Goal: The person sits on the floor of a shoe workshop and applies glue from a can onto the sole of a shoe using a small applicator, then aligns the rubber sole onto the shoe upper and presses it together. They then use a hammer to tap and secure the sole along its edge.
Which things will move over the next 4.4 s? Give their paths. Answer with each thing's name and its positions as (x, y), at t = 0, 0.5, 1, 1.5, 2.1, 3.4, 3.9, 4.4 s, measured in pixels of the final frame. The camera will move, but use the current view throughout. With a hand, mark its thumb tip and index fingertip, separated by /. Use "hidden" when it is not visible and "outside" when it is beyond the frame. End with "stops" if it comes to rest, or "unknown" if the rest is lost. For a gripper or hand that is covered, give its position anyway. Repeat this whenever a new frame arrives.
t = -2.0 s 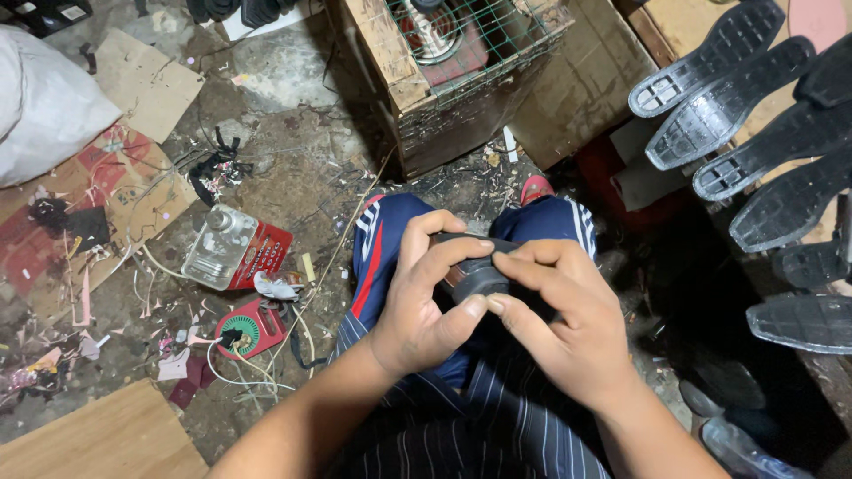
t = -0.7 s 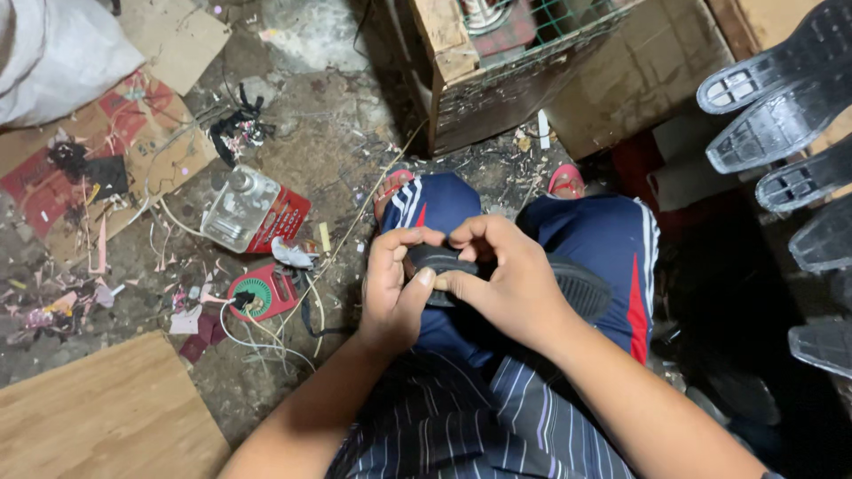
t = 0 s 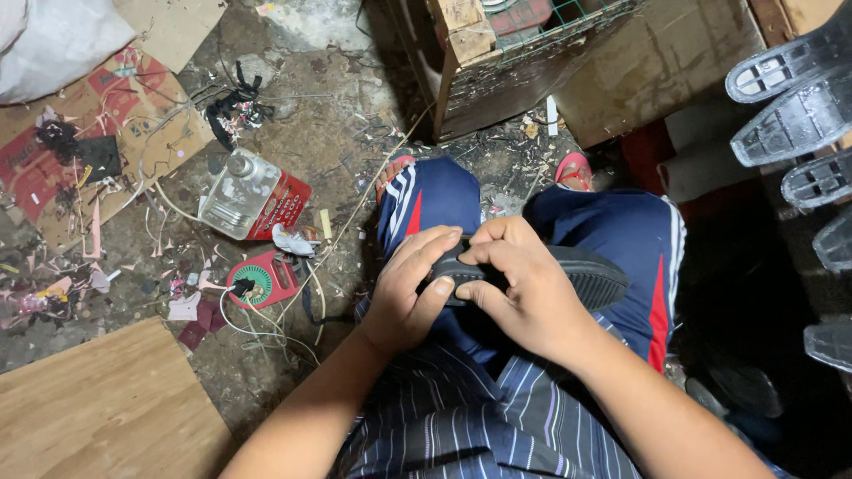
black loafer shoe with ribbed sole: (522, 278) (507, 276) (508, 278) (499, 267) (498, 262) (503, 270) (501, 268) (515, 268)
left hand: (446, 277)/(452, 236) (443, 272)/(451, 243) (442, 270)/(449, 243) (436, 257)/(444, 232) (436, 252)/(446, 226) (434, 262)/(440, 234) (452, 280)/(442, 244) (460, 280)/(455, 245)
right hand: (465, 294)/(467, 260) (455, 288)/(479, 246) (461, 290)/(483, 242) (517, 290)/(532, 255) (512, 281)/(533, 258) (486, 285)/(496, 258) (472, 279)/(493, 239) (555, 284)/(572, 248)

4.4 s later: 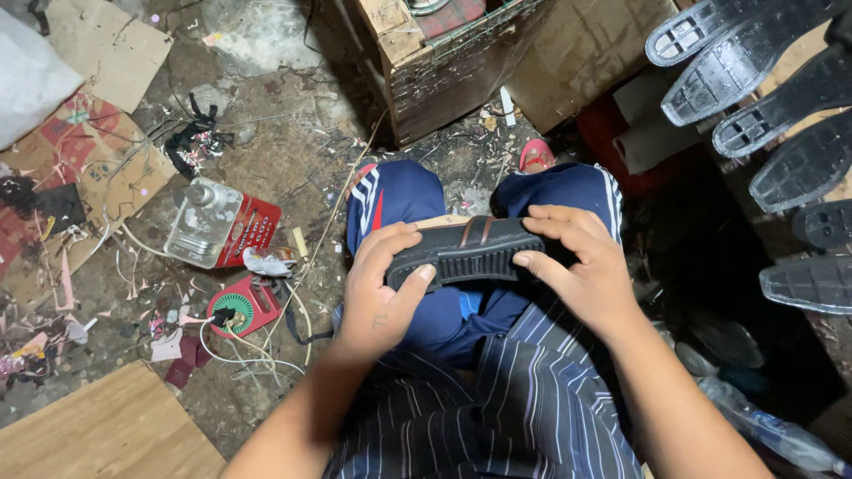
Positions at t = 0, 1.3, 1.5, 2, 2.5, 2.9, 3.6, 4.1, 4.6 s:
black loafer shoe with ribbed sole: (477, 251) (489, 249) (487, 251) (483, 252) (485, 255) (487, 195) (476, 246) (470, 248) (464, 251)
left hand: (425, 271)/(415, 237) (487, 260)/(477, 227) (489, 262)/(478, 229) (501, 270)/(501, 217) (526, 265)/(511, 229) (467, 211)/(465, 174) (472, 267)/(473, 241) (481, 262)/(474, 237) (487, 264)/(492, 224)
right hand: (518, 262)/(529, 224) (534, 259)/(554, 233) (533, 257)/(564, 226) (550, 263)/(560, 239) (548, 257)/(576, 223) (521, 297)/(557, 212) (494, 269)/(507, 250) (492, 265)/(505, 242) (514, 276)/(527, 248)

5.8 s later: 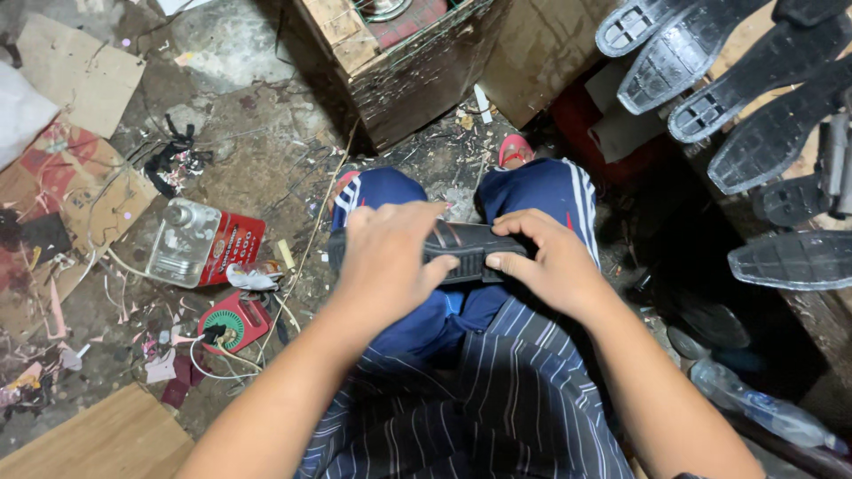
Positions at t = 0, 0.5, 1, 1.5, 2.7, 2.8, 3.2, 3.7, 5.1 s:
black loafer shoe with ribbed sole: (434, 253) (426, 254) (429, 258) (423, 264) (407, 268) (408, 269) (422, 274) (447, 273) (476, 280)
left hand: (449, 267)/(440, 216) (414, 264)/(407, 247) (417, 261)/(402, 229) (418, 265)/(401, 229) (387, 286)/(380, 243) (394, 289)/(385, 243) (420, 286)/(412, 244) (462, 288)/(446, 240) (495, 318)/(490, 250)
right hand: (492, 264)/(497, 233) (432, 269)/(442, 252) (433, 271)/(442, 223) (423, 274)/(424, 236) (422, 280)/(419, 234) (423, 288)/(419, 241) (435, 283)/(455, 252) (470, 293)/(465, 253) (514, 286)/(519, 249)

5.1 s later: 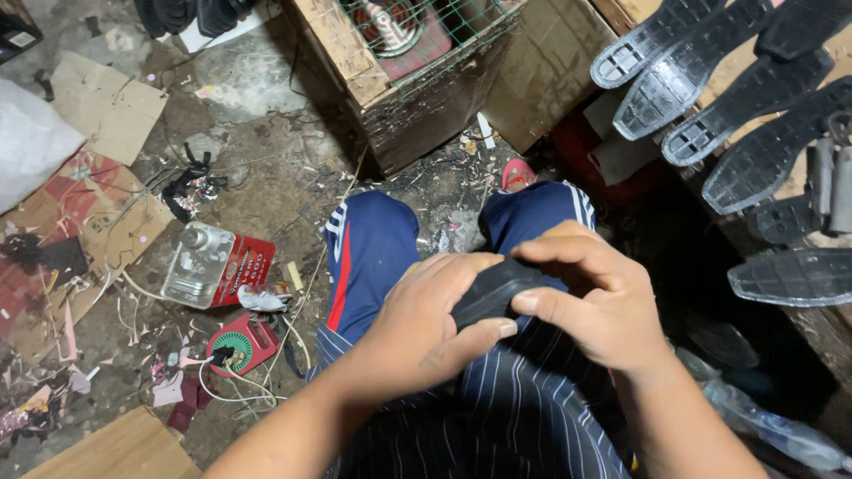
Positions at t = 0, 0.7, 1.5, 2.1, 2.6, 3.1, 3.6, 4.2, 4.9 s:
black loafer shoe with ribbed sole: (486, 295) (472, 294) (461, 280) (457, 249) (470, 259) (440, 248) (426, 257) (447, 227) (453, 216)
cobbler's hammer with wooden handle: hidden hidden hidden hidden hidden hidden hidden outside (586, 68)
left hand: (505, 332)/(498, 267) (524, 318)/(520, 260) (422, 327)/(411, 275) (403, 268)/(394, 232) (426, 309)/(408, 257) (410, 285)/(385, 239) (395, 281)/(387, 247) (394, 236)/(385, 214) (407, 222)/(390, 203)
right hand: (522, 301)/(526, 266) (545, 286)/(554, 251) (506, 272)/(507, 238) (669, 181)/(693, 161) (551, 93)/(559, 67) (407, 277)/(402, 250) (397, 277)/(396, 240) outside (568, 103)/(575, 94)

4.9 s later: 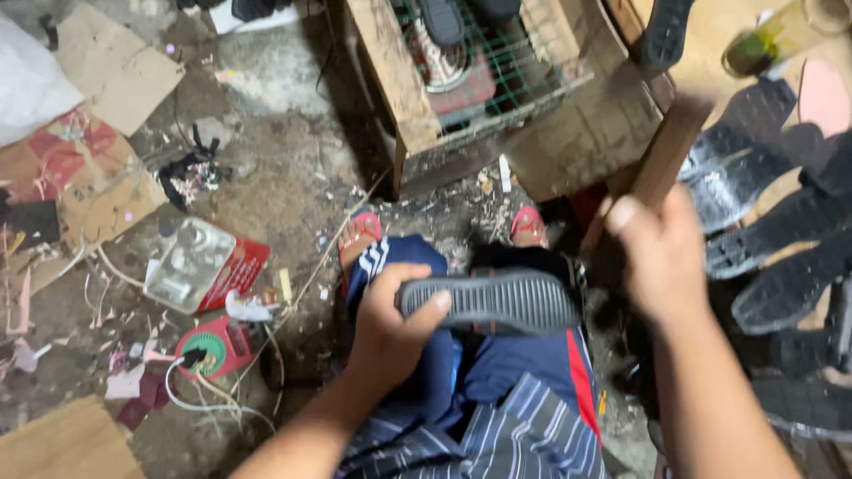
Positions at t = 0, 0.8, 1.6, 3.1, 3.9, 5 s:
black loafer shoe with ribbed sole: (487, 302) (490, 312) (457, 374) (453, 380) (459, 387) (466, 385)
cobbler's hammer with wooden handle: (648, 186) (660, 393) (610, 417) (537, 357) (528, 334) (537, 286)
left hand: (439, 299)/(424, 273) (437, 297)/(424, 279) (442, 286)/(427, 299) (446, 282)/(424, 307) (421, 283)/(422, 300) (429, 284)/(430, 300)
right hand: (625, 217)/(629, 204) (561, 383)/(570, 367) (597, 402)/(587, 395) (486, 355)/(500, 355) (479, 367)/(504, 358) (487, 302)/(503, 307)

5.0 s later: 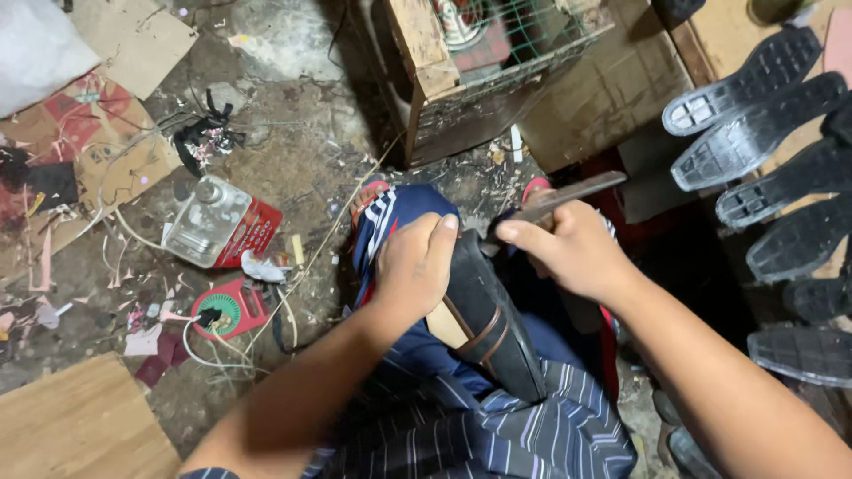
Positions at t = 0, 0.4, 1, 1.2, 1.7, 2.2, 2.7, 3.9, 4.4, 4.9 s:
black loafer shoe with ribbed sole: (485, 317) (483, 320) (475, 280) (476, 283) (479, 268) (517, 247) (550, 248) (560, 251) (548, 242) (483, 290)
cobbler's hammer with wooden handle: (556, 220) (559, 300) (555, 262) (556, 271) (548, 265) (580, 338) (574, 362) (586, 353) (575, 341) (562, 391)
left hand: (450, 219)/(449, 239) (456, 214)/(476, 232) (452, 196)/(462, 219) (453, 204)/(463, 226) (441, 194)/(456, 211) (495, 226)/(521, 247) (517, 232)/(533, 248) (514, 213)/(523, 225) (505, 210)/(513, 227) (457, 227)/(467, 229)
right hand: (507, 235)/(522, 243) (509, 294)/(540, 287) (502, 261)/(531, 248) (502, 268)/(526, 259) (498, 263)/(518, 236) (530, 324)/(555, 317) (532, 347)/(555, 341) (547, 332)/(571, 331) (539, 313)/(563, 310) (519, 379)/(556, 356)

